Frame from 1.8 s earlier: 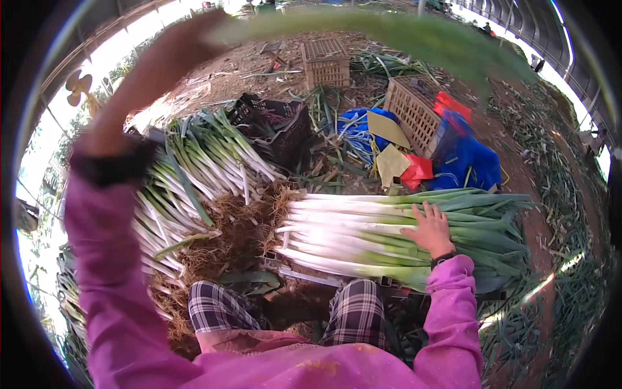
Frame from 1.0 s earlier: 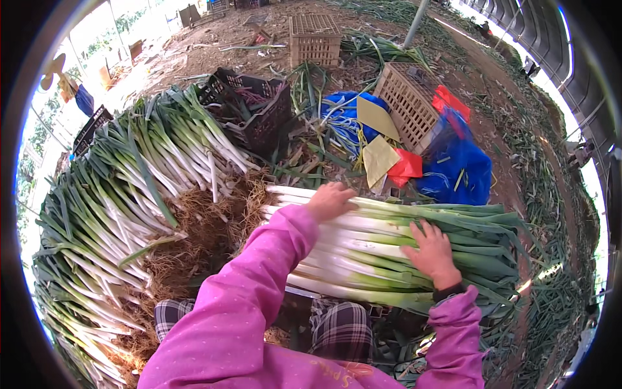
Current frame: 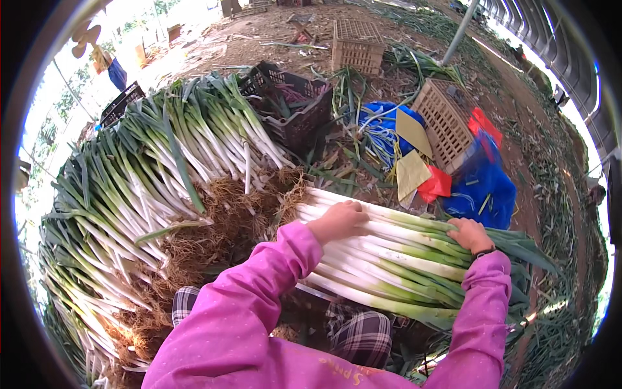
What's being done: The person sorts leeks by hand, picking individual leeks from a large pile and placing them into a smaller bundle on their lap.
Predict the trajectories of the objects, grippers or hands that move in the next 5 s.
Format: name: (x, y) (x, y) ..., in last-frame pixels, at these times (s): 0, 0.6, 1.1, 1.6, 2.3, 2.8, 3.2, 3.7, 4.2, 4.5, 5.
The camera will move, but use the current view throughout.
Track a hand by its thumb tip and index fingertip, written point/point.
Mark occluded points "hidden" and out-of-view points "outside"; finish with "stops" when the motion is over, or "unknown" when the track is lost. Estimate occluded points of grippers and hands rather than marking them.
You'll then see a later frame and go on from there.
pair of thick leeks: hidden hidden hidden hidden hidden hidden hidden (187, 148) (155, 152) (65, 119) (68, 100)
left hand: (365, 229)/(365, 218) (316, 210)/(316, 199) (322, 198)/(328, 189) (323, 196)/(322, 194) (281, 176)/(286, 168) (174, 140)/(202, 131) (265, 191)/(271, 184) (212, 178)/(213, 172) (163, 172)/(166, 161) unknown
right hand: (449, 232)/(449, 220) (433, 237)/(443, 217) (435, 243)/(450, 220) (434, 243)/(450, 219) (426, 194)/(434, 167) (252, 219)/(251, 180) (429, 164)/(433, 145) (454, 268)/(470, 246) (454, 264)/(469, 245) (377, 227)/(401, 190) (115, 224)/(129, 173)

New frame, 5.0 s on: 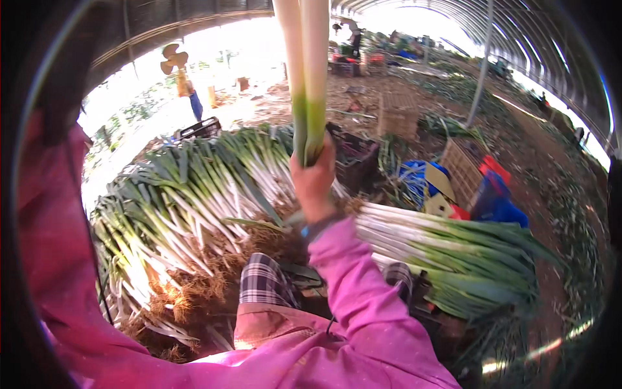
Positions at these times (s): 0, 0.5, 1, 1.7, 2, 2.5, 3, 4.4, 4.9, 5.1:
pair of thick leeks: (308, 97) (447, 157) (432, 231) (431, 232) (425, 234) (410, 267) (418, 274) (406, 270) stops
left hand: outside (330, 125)/(331, 124) (366, 215)/(365, 207) (383, 227)/(384, 221) (381, 230)/(384, 221) (372, 257)/(380, 249) (370, 261)/(374, 254) (371, 260)/(379, 252) (286, 204)/(285, 198) (278, 201)/(281, 195)
right hand: (296, 150)/(324, 129) (527, 193)/(524, 163) (462, 253)/(464, 234) (471, 246)/(473, 233) (480, 256)/(477, 243) (460, 286)/(459, 269) (460, 291)/(456, 275) (504, 298)/(512, 280) (448, 289)/(455, 279) (446, 288)/(453, 282)

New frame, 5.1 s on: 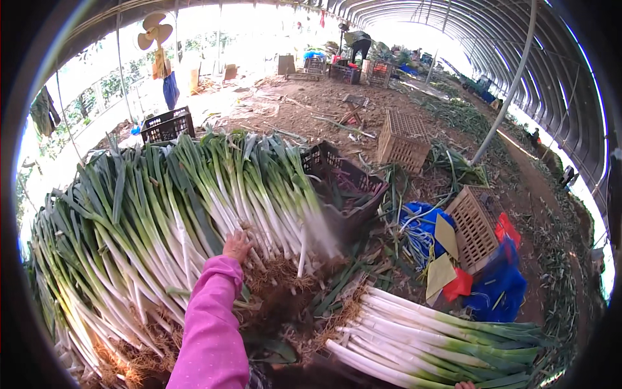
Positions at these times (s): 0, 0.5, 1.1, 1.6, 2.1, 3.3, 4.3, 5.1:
single leek: hidden (227, 231) (213, 246) (380, 284) (430, 375) (422, 380) stops
single leek: hidden (234, 226) (237, 241) (237, 241) (237, 241) (237, 241) (367, 221) (444, 367)
single leek: hidden (226, 230) (232, 244) stops
left hand: (246, 247)/(250, 239) (257, 280)/(265, 276) (227, 244)/(223, 243) (370, 299)/(374, 272) (426, 374)/(436, 365) (394, 335)/(397, 326) (383, 286)/(380, 256) (401, 354)/(413, 346)

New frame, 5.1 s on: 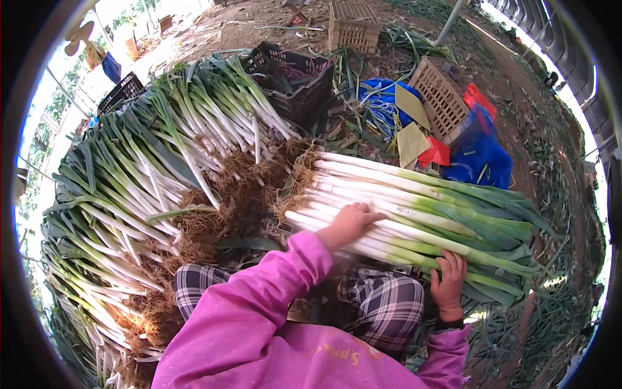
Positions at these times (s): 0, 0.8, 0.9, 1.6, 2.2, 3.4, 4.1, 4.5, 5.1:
single leek: (423, 236) (414, 229) (414, 228) (419, 231) (419, 246) (406, 240) (408, 234) (412, 229) (412, 229)
left hand: (374, 225)/(385, 214) (350, 223)/(352, 209) (356, 233)/(360, 219) (369, 240)/(373, 228) (366, 236)/(370, 224) (367, 239)/(368, 228) (363, 235)/(364, 227) (359, 232)/(360, 225) (357, 233)/(359, 225)
right hand: (434, 268)/(439, 258) (454, 240)/(455, 239) (453, 240)/(454, 238) (454, 269)/(458, 255) (463, 278)/(489, 249) (460, 266)/(468, 257) (461, 258)/(465, 255) (467, 262)/(473, 254) (507, 299)/(519, 289)

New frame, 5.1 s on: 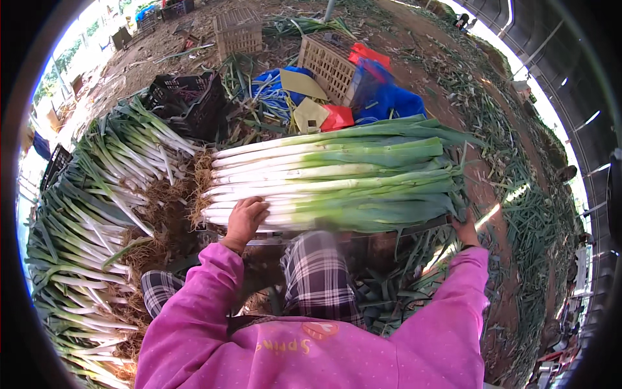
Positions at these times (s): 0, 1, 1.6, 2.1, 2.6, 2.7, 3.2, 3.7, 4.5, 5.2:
single leek: (107, 193) (107, 193) (107, 193) (107, 193) (107, 193) (107, 193) (107, 193) (110, 190) (259, 118) (306, 175)
left hand: (267, 211)/(266, 204) (271, 221)/(277, 207) (271, 222)/(273, 213) (272, 225)/(275, 214) (298, 192)/(299, 183) (295, 192)/(296, 184) (225, 177)/(225, 169) (136, 206)/(127, 208) (239, 169)/(240, 146) (283, 182)/(291, 172)
right hand: (461, 222)/(469, 208) (359, 203)/(363, 200) (362, 209)/(363, 208) (361, 216)/(360, 190) (363, 219)/(364, 200) (363, 215)/(363, 197) (374, 217)/(371, 195) (379, 220)/(370, 188) (362, 218)/(362, 199) (362, 219)/(362, 200)

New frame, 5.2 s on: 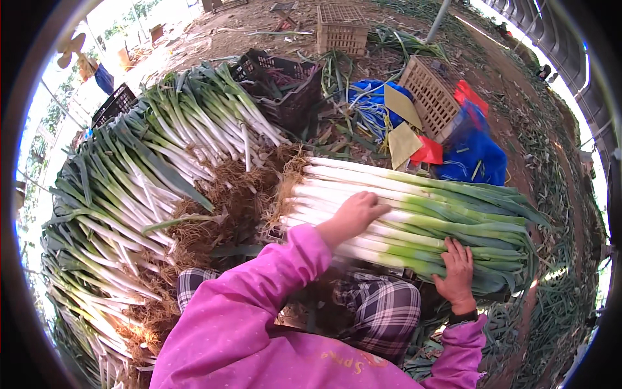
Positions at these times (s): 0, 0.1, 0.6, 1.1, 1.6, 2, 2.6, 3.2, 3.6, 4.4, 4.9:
left hand: (375, 213)/(386, 205) (375, 211)/(385, 201) (344, 207)/(353, 186) (329, 201)/(329, 178) (341, 216)/(342, 209) (338, 214)/(333, 205) (246, 151)/(246, 146) (242, 156)/(226, 145) (239, 158)/(234, 152) (179, 152)/(177, 157) (188, 155)/(189, 155)
right hand: (435, 273)/(443, 256) (435, 273)/(443, 256) (453, 236)/(458, 222) (450, 233)/(457, 220) (439, 268)/(443, 258) (439, 267)/(445, 258) (445, 273)/(455, 254) (443, 274)/(458, 246) (439, 270)/(455, 243) (445, 272)/(461, 246) (441, 264)/(457, 243)

